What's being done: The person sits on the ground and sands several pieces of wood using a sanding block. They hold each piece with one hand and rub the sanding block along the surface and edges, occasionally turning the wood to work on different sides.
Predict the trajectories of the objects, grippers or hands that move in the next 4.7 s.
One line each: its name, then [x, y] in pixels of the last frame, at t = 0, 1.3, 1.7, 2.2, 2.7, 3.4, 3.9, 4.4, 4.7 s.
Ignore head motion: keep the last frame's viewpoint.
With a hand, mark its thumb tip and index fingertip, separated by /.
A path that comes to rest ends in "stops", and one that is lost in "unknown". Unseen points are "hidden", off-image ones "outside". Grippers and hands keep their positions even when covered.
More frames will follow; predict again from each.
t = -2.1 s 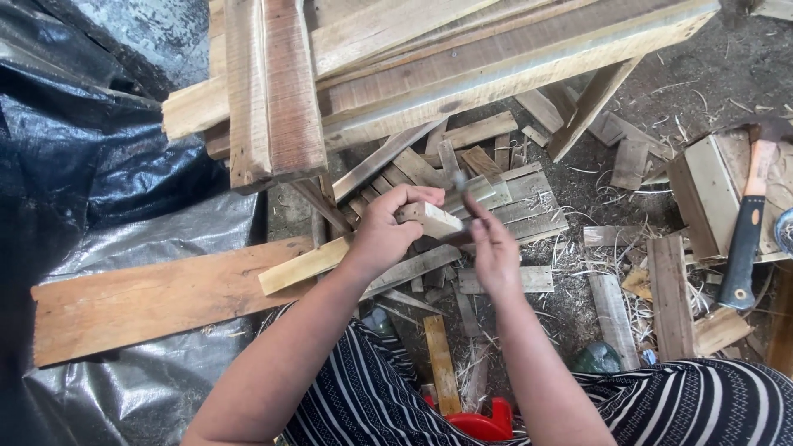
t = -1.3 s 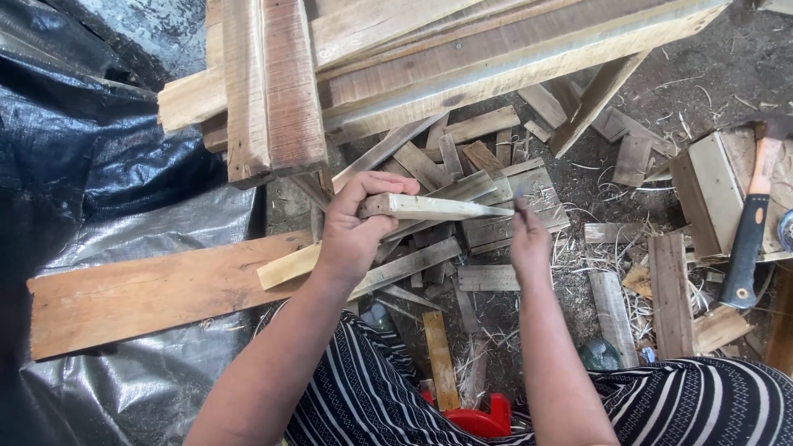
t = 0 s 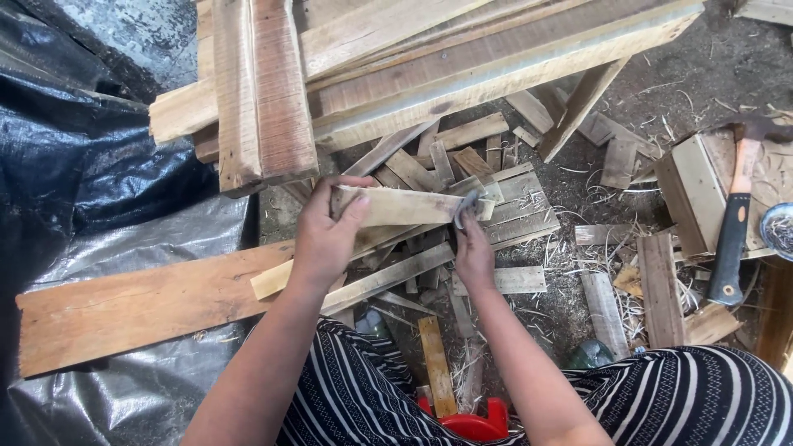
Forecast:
pale narrow wooden slat: [411, 207] [412, 212] [423, 215] [418, 197] [400, 207] [455, 213] [497, 211] [448, 217] [429, 233]
maroon and grey sandpaper piece: [466, 208] [554, 216] [477, 213] [483, 200] [523, 213] [433, 274] [463, 197] [609, 197] [418, 211]
left hand: [367, 201]/[366, 182] [307, 213]/[318, 176] [382, 244]/[393, 199] [383, 183]/[347, 170] [314, 181]/[296, 171] [447, 250]/[417, 140] [424, 235]/[438, 204] [388, 248]/[401, 222] [385, 258]/[392, 241]
right hand: [459, 234]/[461, 212] [553, 232]/[552, 216] [466, 241]/[467, 214] [476, 229]/[472, 205] [522, 233]/[518, 216] [430, 271]/[437, 250] [488, 233]/[503, 200] [604, 214]/[617, 197] [427, 251]/[407, 231]

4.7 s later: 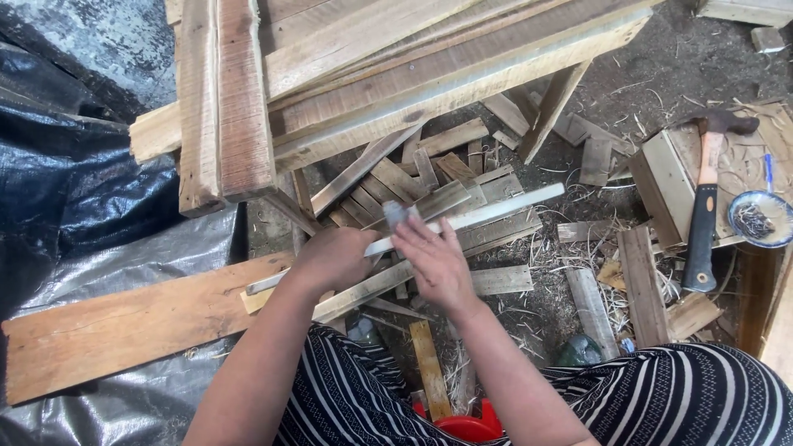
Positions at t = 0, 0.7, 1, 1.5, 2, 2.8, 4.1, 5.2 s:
pale narrow wooden slat: [409, 237] [393, 240] [392, 231] [394, 225] [401, 221] [410, 217] [402, 221] [403, 222]
maroon and grey sandpaper piece: [398, 216] [403, 211] [477, 179] [570, 197] [517, 227] [507, 229] [509, 227] [526, 224]
left hand: [366, 263]/[374, 246] [351, 269]/[364, 251] [347, 261]/[359, 231] [348, 264]/[355, 224] [347, 250]/[364, 200] [352, 228]/[368, 195] [352, 231]/[367, 203] [345, 256]/[357, 208]
right hand: [408, 254]/[387, 236] [409, 250]/[393, 226] [486, 217]/[476, 193] [576, 208]/[591, 177] [551, 200]/[529, 213] [545, 204]/[528, 216] [532, 201]/[524, 215] [559, 203]/[556, 215]

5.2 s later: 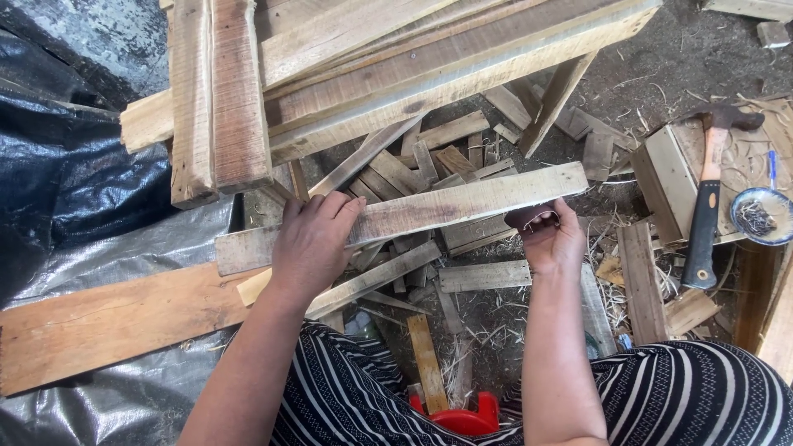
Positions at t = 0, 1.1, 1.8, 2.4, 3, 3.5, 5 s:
pale narrow wooden slat: [404, 214] [400, 216] [444, 233] [458, 226] [468, 224] [479, 223] [393, 212]
maroon and grey sandpaper piece: [528, 217] [547, 215] [476, 246] [456, 206] [479, 203] stops
left hand: [345, 248]/[358, 200] [339, 250]/[350, 205] [377, 250]/[379, 237] [385, 234]/[378, 241] [388, 229]/[388, 225] [399, 233]/[393, 242] [366, 226]/[356, 210]
right hand: [562, 196]/[558, 208] [576, 196]/[579, 202] [499, 202]/[483, 195] [496, 213]/[487, 206] [526, 209]/[511, 198] [510, 210]/[506, 197] [468, 216]/[517, 177]

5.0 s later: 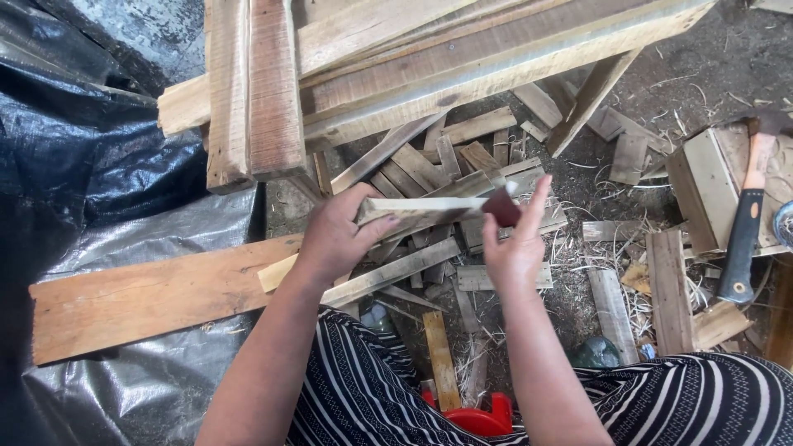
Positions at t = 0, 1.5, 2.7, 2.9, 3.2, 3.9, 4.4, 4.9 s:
pale narrow wooden slat: [421, 208] [423, 247] [423, 253] [429, 260] [443, 251] [447, 231] [442, 225] [424, 214]
maroon and grey sandpaper piece: [502, 206] [469, 222] [451, 217] [452, 220] [494, 207] [455, 179] [409, 212] [467, 206]
left hand: [394, 221]/[384, 205] [429, 259]/[416, 239] [450, 259]/[428, 239] [456, 268]/[427, 245] [446, 259]/[431, 243] [405, 219]/[399, 204] [390, 215]/[394, 197] [371, 189]/[361, 179]
right hand: [494, 216]/[549, 178] [449, 247]/[444, 232] [439, 244]/[446, 244] [443, 246]/[444, 245] [471, 229]/[474, 236] [470, 234]/[461, 203] [428, 248]/[408, 219] [479, 239]/[467, 214]

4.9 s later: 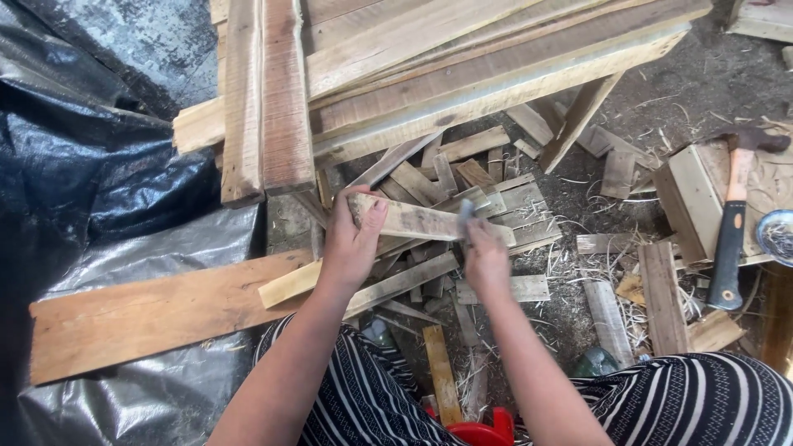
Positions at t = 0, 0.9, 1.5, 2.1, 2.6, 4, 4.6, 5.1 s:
pale narrow wooden slat: [428, 223] [435, 228] [428, 224] [442, 229] [447, 226] [399, 220] [404, 221] [395, 220]
maroon and grey sandpaper piece: [466, 214] [432, 207] [484, 232] [477, 204] [441, 202] [487, 205] [479, 204] [505, 223]
left hand: [377, 200]/[367, 190] [389, 208]/[372, 197] [377, 198]/[356, 193] [402, 230]/[399, 198] [428, 219]/[416, 190] [384, 201]/[394, 201] [382, 195]/[389, 213] [402, 193]/[392, 215]
right hand: [478, 246]/[466, 223] [434, 246]/[423, 215] [484, 266]/[481, 239] [489, 238]/[473, 216] [449, 243]/[434, 214] [494, 234]/[479, 215] [487, 235]/[477, 210] [508, 231]/[501, 209]

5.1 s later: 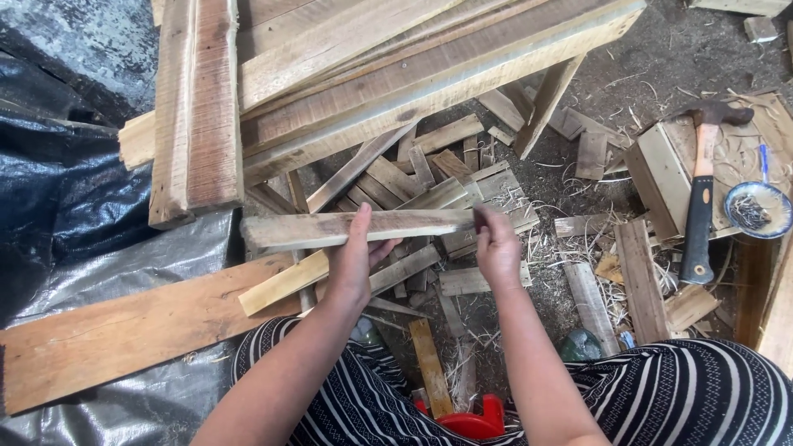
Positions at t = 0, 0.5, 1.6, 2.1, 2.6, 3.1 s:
pale narrow wooden slat: [362, 227] [378, 229] [402, 210] [399, 208] [384, 219] [383, 222]
maroon and grey sandpaper piece: [478, 219] [508, 145] outside stops
long brown wooden plank: [779, 310] [779, 310] [779, 310] [779, 310] outside outside
left hand: [363, 199]/[360, 221] [393, 208]/[372, 223] [427, 226]/[409, 214] [401, 200]/[390, 190] [347, 197]/[344, 172] [360, 212]/[328, 177]
right hand: [483, 228]/[475, 206] [520, 171]/[537, 144] [669, 213]/[678, 168] [726, 302]/[739, 303] [763, 331]/[785, 322] outside

